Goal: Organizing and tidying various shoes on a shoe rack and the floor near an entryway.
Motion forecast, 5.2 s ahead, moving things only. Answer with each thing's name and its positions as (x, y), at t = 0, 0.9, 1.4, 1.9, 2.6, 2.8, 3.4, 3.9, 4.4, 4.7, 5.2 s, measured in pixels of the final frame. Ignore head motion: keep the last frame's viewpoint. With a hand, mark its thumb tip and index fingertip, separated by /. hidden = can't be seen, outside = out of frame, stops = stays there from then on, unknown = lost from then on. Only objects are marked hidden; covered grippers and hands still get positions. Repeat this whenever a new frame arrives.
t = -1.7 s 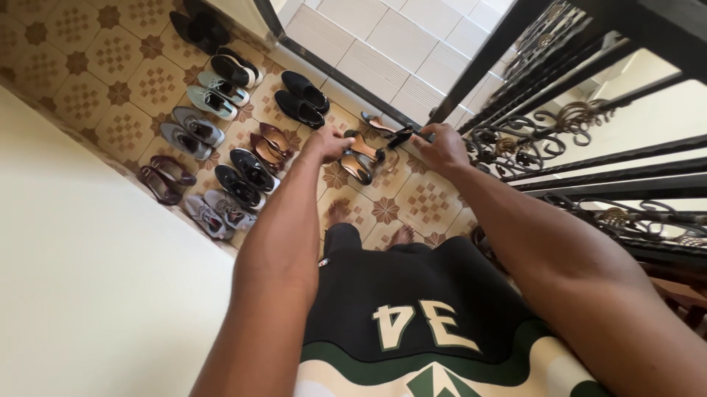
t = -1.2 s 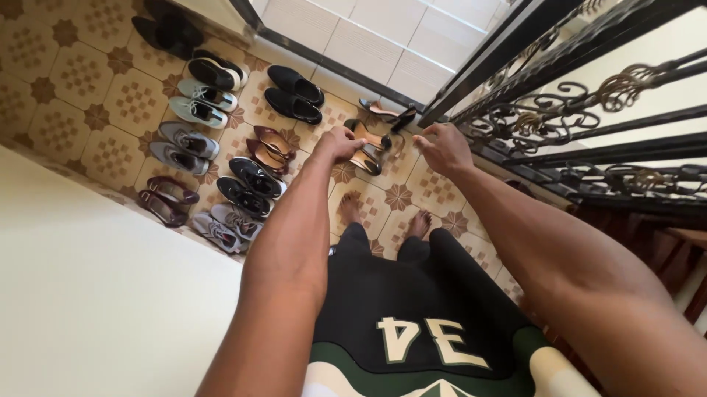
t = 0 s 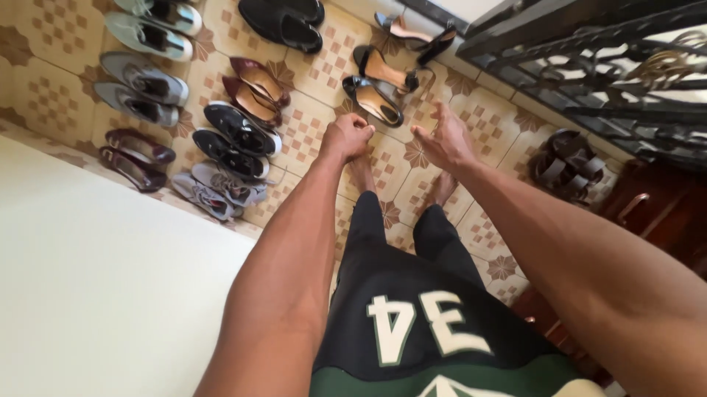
black patent peep-toe shoe: (372, 100) (372, 100) (372, 100) (368, 103) (372, 122) (386, 130) (403, 107) (459, 105) (594, 131) (654, 177) (698, 229)
left hand: (373, 127)/(364, 124) (374, 116)/(370, 116) (366, 112)/(362, 113) (374, 97)/(368, 89) (371, 103)/(373, 86) (374, 101)/(381, 95) (388, 105)/(394, 83) (464, 141)/(473, 111) (683, 202)/(688, 181) outside outside
right hand: (412, 129)/(435, 102) (400, 103)/(406, 99) (394, 112)/(408, 108) (395, 110)/(403, 103) (415, 95)/(410, 89) (431, 87)/(430, 83) (467, 82)/(480, 61) (634, 126)/(641, 93) outside outside outside

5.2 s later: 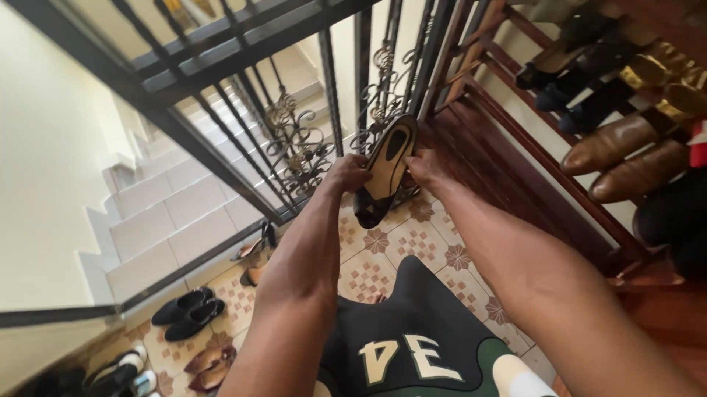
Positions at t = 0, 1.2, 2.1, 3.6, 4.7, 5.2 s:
black patent peep-toe shoe: (386, 172) (397, 132) (451, 120) (488, 94) (482, 52) (499, 37)
left hand: (369, 176)/(371, 169) (385, 130)/(393, 125) (441, 114)/(448, 110) (473, 89)/(477, 88) (468, 53)/(472, 56) (485, 42)/(487, 43)
right hand: (405, 158)/(405, 162) (416, 135)/(418, 141) (470, 125)/(482, 126) (500, 97)/(500, 110) (488, 66)/(499, 68) (509, 47)/(508, 51)

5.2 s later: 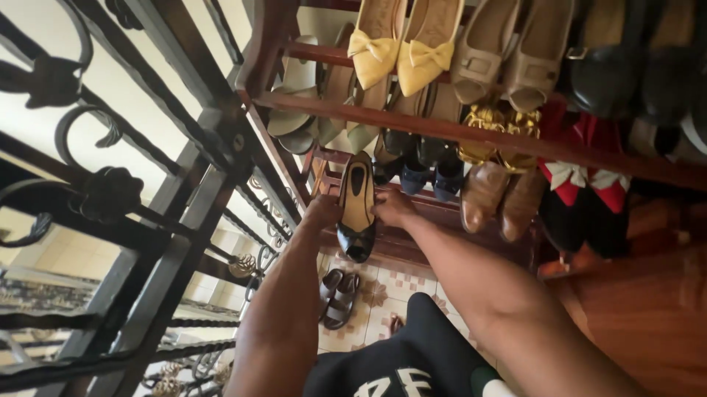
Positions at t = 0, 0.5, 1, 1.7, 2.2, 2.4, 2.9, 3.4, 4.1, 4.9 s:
black patent peep-toe shoe: (356, 207) (355, 205) (336, 176) (354, 160) (357, 160) (357, 154) (356, 161) (352, 161) (357, 142) (357, 142)
left hand: (343, 207)/(343, 201) (341, 208)/(343, 206) (326, 190)/(323, 195) (341, 176)/(343, 179) (342, 176)/(346, 171) (347, 156)/(346, 157) (352, 129)/(348, 130) (356, 153)/(357, 150) (356, 152)/(342, 130) (350, 169)/(336, 152)
right hand: (371, 210)/(372, 209) (371, 205)/(372, 201) (349, 179)/(351, 171) (363, 160)/(364, 160) (369, 150)/(375, 153) (377, 136)/(385, 134) (380, 146)/(379, 145) (360, 126)/(369, 117) (359, 146)/(375, 130) (368, 172)/(382, 156)

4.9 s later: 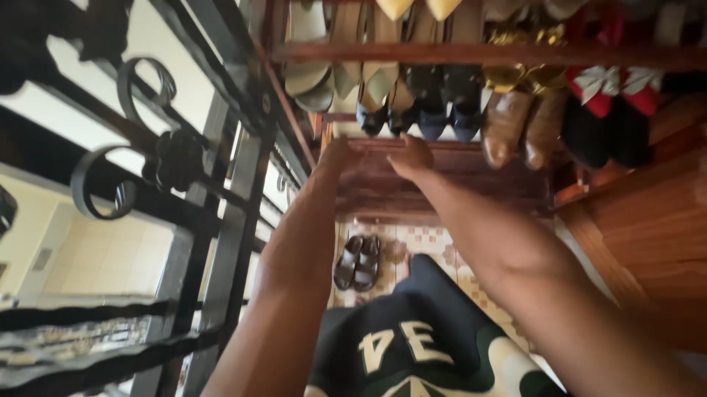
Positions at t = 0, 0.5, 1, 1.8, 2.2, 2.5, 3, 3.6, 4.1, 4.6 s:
left hand: (364, 154)/(344, 137) (367, 146)/(348, 137) (374, 164)/(353, 158) (345, 279)/(319, 283) (336, 340)/(318, 344) outside outside outside outside outside
right hand: (389, 155)/(401, 134) (401, 150)/(413, 127) (414, 160)/(419, 134) (376, 252)/(369, 226) (376, 296)/(367, 272) (375, 356)/(360, 330) outside/(350, 389) outside outside outside

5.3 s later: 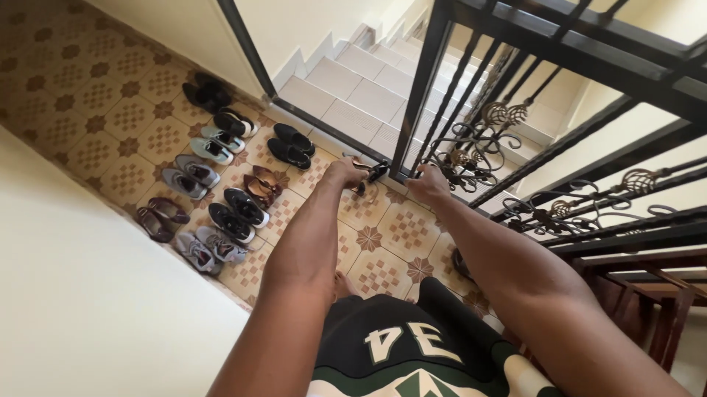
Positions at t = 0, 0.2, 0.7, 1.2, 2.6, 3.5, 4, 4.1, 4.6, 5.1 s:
left hand: (366, 175)/(357, 167) (357, 175)/(349, 169) (337, 172)/(325, 162) (333, 163)/(321, 162) (348, 147)/(334, 142) (339, 141)/(326, 139) (314, 128)/(306, 130) (312, 124)/(305, 124) (314, 124)/(315, 128) (323, 137)/(320, 137)
right hand: (407, 183)/(420, 168) (403, 182)/(415, 167) (376, 178)/(389, 164) (368, 169)/(384, 156) (387, 140)/(393, 130) (371, 130)/(380, 128) (341, 126)/(354, 122) (341, 125)/(356, 120) (351, 132)/(360, 136) (358, 137)/(364, 136)

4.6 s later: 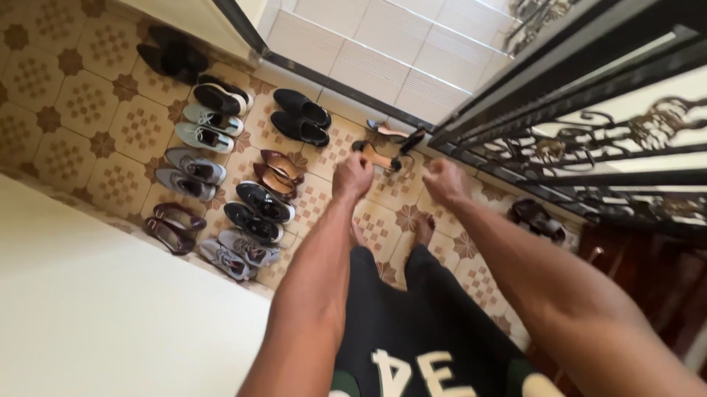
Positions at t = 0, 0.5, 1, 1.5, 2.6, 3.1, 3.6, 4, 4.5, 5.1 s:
black ankle-strap heeled sandal: (377, 157) (377, 157) (377, 157) (377, 157) (378, 164) (371, 167) (360, 167) (362, 150) (373, 138) (412, 121)
left hand: (368, 163)/(366, 162) (370, 157)/(363, 152) (368, 161)/(363, 155) (370, 152)/(365, 148) (366, 155)/(361, 147) (374, 159)/(367, 146) (360, 156)/(354, 150) (360, 150)/(353, 145) (376, 139)/(364, 131) (428, 122)/(423, 105)
right hand: (424, 173)/(430, 168) (417, 153)/(422, 145) (407, 151)/(411, 146) (390, 147)/(395, 143) (398, 156)/(402, 149) (393, 149)/(393, 139) (387, 125)/(380, 119) (383, 102)/(375, 93) (417, 78)/(411, 88) (459, 113)/(470, 102)

